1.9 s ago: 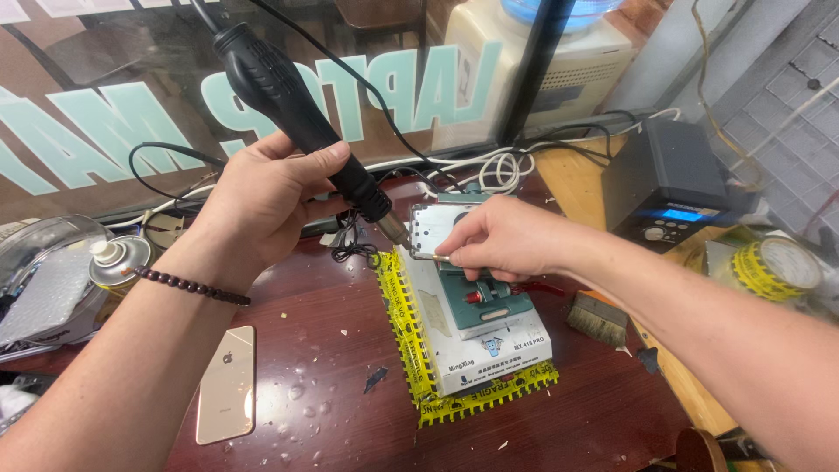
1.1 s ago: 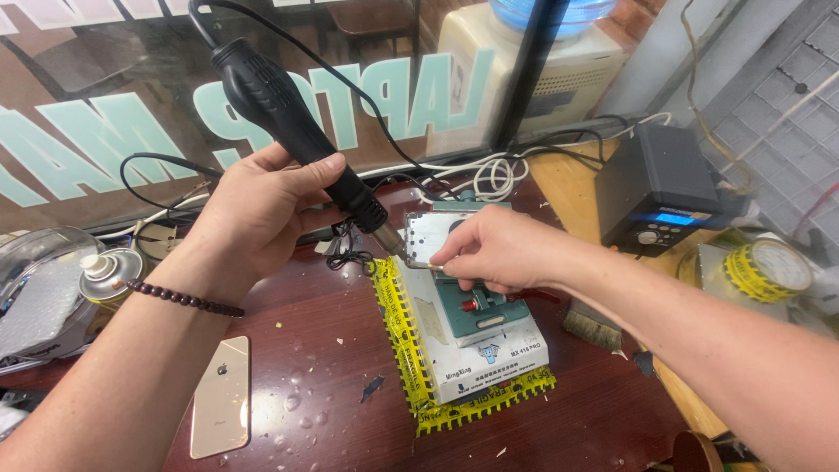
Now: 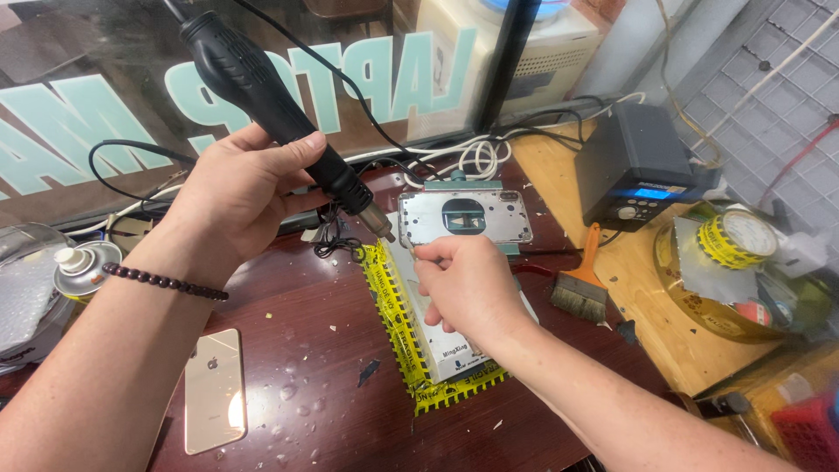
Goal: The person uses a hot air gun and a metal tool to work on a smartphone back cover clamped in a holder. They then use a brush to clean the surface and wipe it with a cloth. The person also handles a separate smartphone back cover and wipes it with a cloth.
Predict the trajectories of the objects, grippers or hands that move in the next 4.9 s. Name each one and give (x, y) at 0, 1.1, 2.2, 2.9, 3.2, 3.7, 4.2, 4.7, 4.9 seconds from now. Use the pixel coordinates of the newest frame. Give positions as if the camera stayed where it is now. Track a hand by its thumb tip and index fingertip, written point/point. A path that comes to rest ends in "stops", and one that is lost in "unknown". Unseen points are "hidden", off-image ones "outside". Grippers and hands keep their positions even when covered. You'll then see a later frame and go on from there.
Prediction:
black hot air gun: (283, 121) (286, 121) (298, 112) (293, 134) (287, 132) (295, 154) (302, 153) (298, 128) (300, 125)
thin metal scraper tool: (413, 250) (423, 247) (426, 238) (438, 243) (430, 251) (448, 242) (449, 237) (442, 239) (433, 243)
left hand: (316, 138)/(314, 136) (321, 136)/(318, 139) (330, 127)/(327, 128) (319, 142)/(317, 140) (317, 151)/(315, 151) (322, 164)/(320, 164) (329, 164)/(329, 164) (329, 143)/(326, 141) (329, 141)/(327, 139)
right hand: (419, 272)/(412, 261) (435, 265)/(423, 255) (433, 253)/(426, 245) (438, 264)/(439, 247) (441, 266)/(438, 256) (450, 257)/(453, 244) (470, 241)/(464, 233) (460, 242)/(456, 240) (452, 243)/(442, 239)

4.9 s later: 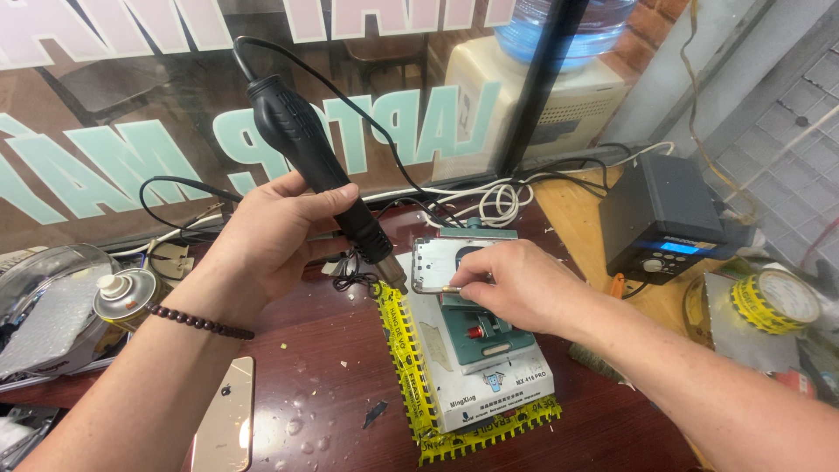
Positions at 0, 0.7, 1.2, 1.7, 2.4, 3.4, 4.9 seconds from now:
black hot air gun: (325, 174) (332, 167) (333, 165) (328, 167) (331, 170) (324, 179) (310, 202)
thin metal scraper tool: (446, 290) (440, 290) (438, 290) (432, 289) (430, 292) (426, 295) (410, 280)
left hand: (350, 190)/(349, 188) (359, 183)/(357, 181) (359, 179)/(357, 175) (354, 184)/(353, 179) (357, 187)/(356, 184) (349, 194)/(348, 190) (333, 212)/(332, 208)
right hand: (464, 292)/(454, 286) (461, 293)/(454, 288) (459, 290)/(452, 288) (454, 292)/(446, 290) (448, 302)/(443, 304) (435, 319)/(434, 312) (418, 287)/(423, 294)

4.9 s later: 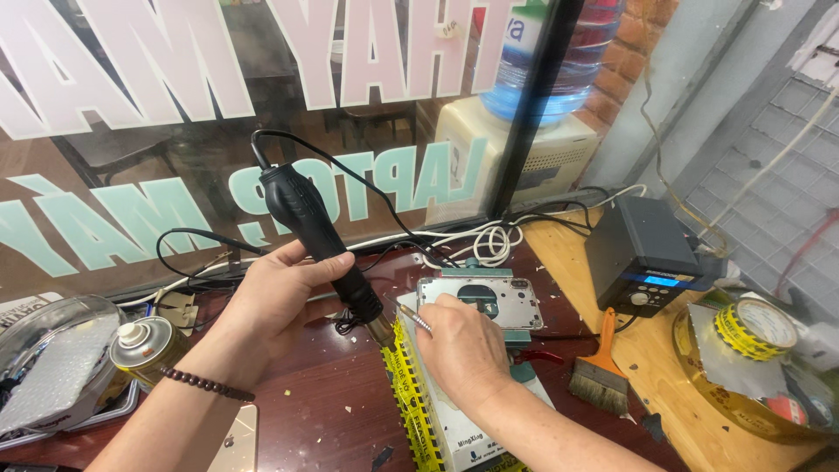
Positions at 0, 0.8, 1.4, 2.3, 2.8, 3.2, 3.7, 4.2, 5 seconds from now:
black hot air gun: (324, 248) (332, 246) (333, 220) (337, 216) (331, 195) (330, 190) (339, 185) stops
thin metal scraper tool: (416, 319) (430, 297) (437, 333) (439, 309) (459, 290) (443, 279) (444, 279) (440, 279) (435, 281)
left hand: (344, 257)/(343, 253) (353, 255)/(350, 254) (356, 234)/(353, 230) (359, 228)/(355, 225) (355, 205)/(354, 204) (359, 199)/(355, 199) (366, 194)/(361, 192) (369, 195)/(367, 193) (370, 196)/(366, 197)
right hand: (423, 325)/(428, 332) (429, 311)/(430, 293) (449, 349)/(436, 333) (450, 333)/(442, 310) (479, 295)/(464, 285) (468, 282)/(452, 278) (467, 281)/(455, 277) (461, 278)/(451, 276) (455, 280)/(444, 278)

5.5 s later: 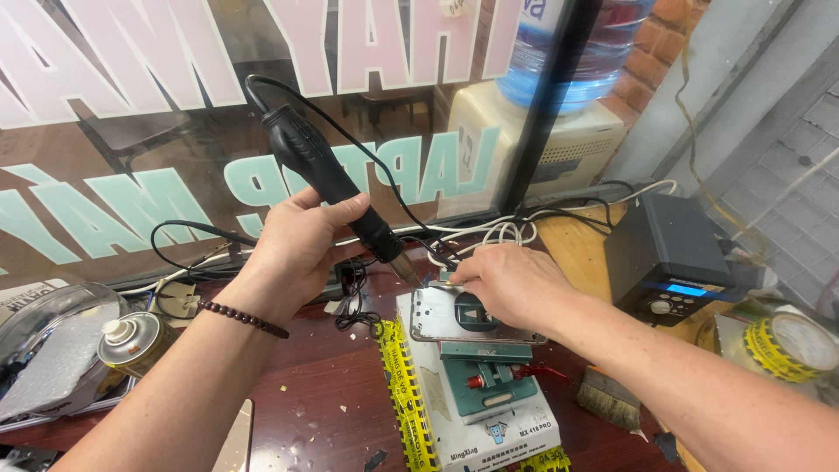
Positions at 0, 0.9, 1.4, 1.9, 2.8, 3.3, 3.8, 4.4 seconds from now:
black hot air gun: (337, 187) (347, 177) (324, 181) (320, 189) (323, 188) (330, 185) (326, 188) (324, 189)
thin metal scraper tool: (443, 283) (450, 285) (429, 285) (437, 299) (433, 295) stops
left hand: (363, 196)/(362, 194) (373, 185)/(373, 187) (352, 191)/(351, 190) (346, 202)/(346, 200) stops
right hand: (468, 285)/(459, 282) (475, 292)/(465, 288) (457, 286)/(444, 282) (457, 318)/(447, 305) (450, 311)/(440, 299) (443, 309)/(436, 296) stops

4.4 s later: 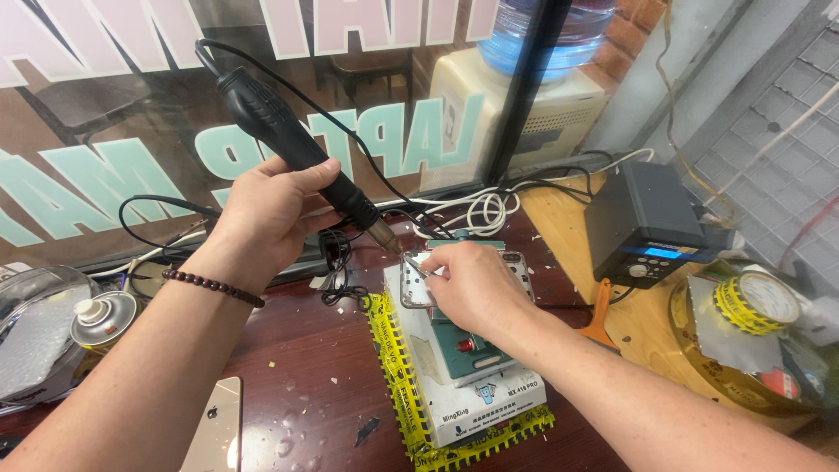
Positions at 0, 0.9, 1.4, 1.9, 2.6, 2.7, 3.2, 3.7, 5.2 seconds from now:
black hot air gun: (305, 155) (295, 178) (297, 184) (299, 200) (314, 165) (310, 163) (306, 172) (310, 181) (305, 176)
thin metal scraper tool: (417, 266) (444, 276) (450, 294) (456, 299) (424, 310) (419, 310) (416, 307) (412, 309) (409, 290)
left hand: (333, 163)/(330, 162) (320, 188)/(321, 187) (322, 192)/(323, 191) (318, 205)/(320, 205) (339, 178)/(342, 178) (340, 176)/(340, 175) (331, 183)/(334, 186) (335, 191)/(338, 193) (331, 186)/(329, 189)
right hand: (431, 280)/(423, 267) (447, 300)/(446, 273) (466, 318)/(462, 310) (474, 324)/(460, 300) (426, 334)/(425, 302) (418, 331)/(420, 302) (421, 333)/(420, 303) (415, 338)/(414, 314) (414, 315)/(414, 294)

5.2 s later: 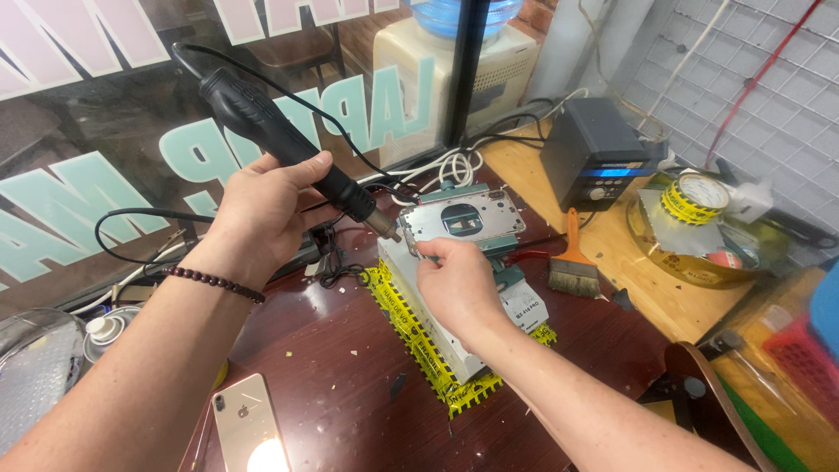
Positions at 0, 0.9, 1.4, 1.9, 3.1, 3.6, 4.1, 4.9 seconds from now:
black hot air gun: (296, 151) (299, 143) (296, 146) (291, 144) (299, 189) (304, 166) (295, 170) (292, 172)
thin metal scraper tool: (413, 244) (412, 243) (411, 243) (411, 239) (454, 247) (439, 258) (427, 259) (421, 259)
left hand: (324, 156)/(321, 160) (327, 149)/(324, 152) (325, 149)/(322, 153) (319, 150)/(316, 154) (323, 190)/(327, 194) (328, 169)/(328, 175) (319, 172)/(319, 179) (317, 174)/(315, 180)
right hand: (423, 263)/(417, 247) (421, 257)/(414, 243) (421, 253)/(414, 238) (423, 250)/(413, 233) (457, 260)/(448, 243) (465, 266)/(442, 259) (450, 272)/(432, 263) (432, 273)/(424, 260)

